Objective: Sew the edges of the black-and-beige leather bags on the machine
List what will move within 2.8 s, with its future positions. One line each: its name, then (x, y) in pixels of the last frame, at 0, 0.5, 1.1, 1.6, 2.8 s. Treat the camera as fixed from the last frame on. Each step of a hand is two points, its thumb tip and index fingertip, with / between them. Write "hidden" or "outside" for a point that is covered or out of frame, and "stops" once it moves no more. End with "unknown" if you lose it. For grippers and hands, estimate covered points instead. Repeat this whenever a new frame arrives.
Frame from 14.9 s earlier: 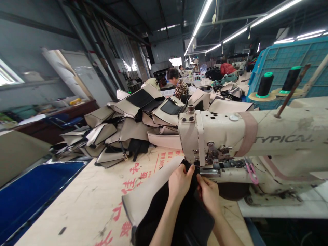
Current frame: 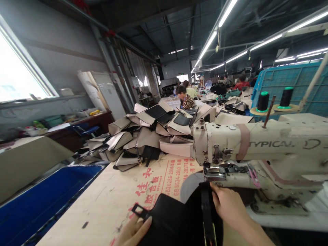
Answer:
black-and-beige leather bag with buckle strap: (182, 222) (189, 219) (197, 208) (198, 205) (198, 210)
left hand: (149, 213)/(152, 209) (191, 206)/(191, 193) (203, 196)/(208, 192) (201, 189)/(202, 186) (208, 187)/(208, 191)
right hand: (216, 194)/(209, 184) (214, 197)/(206, 188) (217, 195)/(206, 190) (211, 192)/(211, 195) (215, 185)/(211, 188)

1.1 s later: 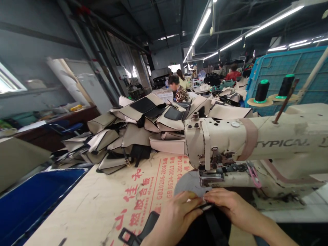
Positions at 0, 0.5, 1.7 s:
left hand: (200, 212)/(205, 204) (197, 202)/(198, 199) (205, 197)/(205, 201)
right hand: (216, 207)/(203, 202) (209, 205)/(209, 208) (213, 194)/(209, 198)

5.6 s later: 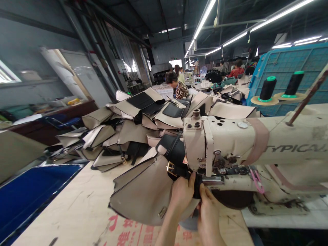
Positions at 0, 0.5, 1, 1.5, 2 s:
black-and-beige leather bag with buckle strap: (154, 184) (149, 203) outside (164, 213) (167, 218)
left hand: (192, 175)/(194, 182) (192, 201)/(195, 196) outside/(159, 226) (171, 193)/(188, 181) (183, 197)/(198, 191)
right hand: (201, 186)/(196, 188) (201, 202)/(197, 202) (200, 218)/(196, 215) (203, 199)/(198, 201) (201, 198)/(198, 204)

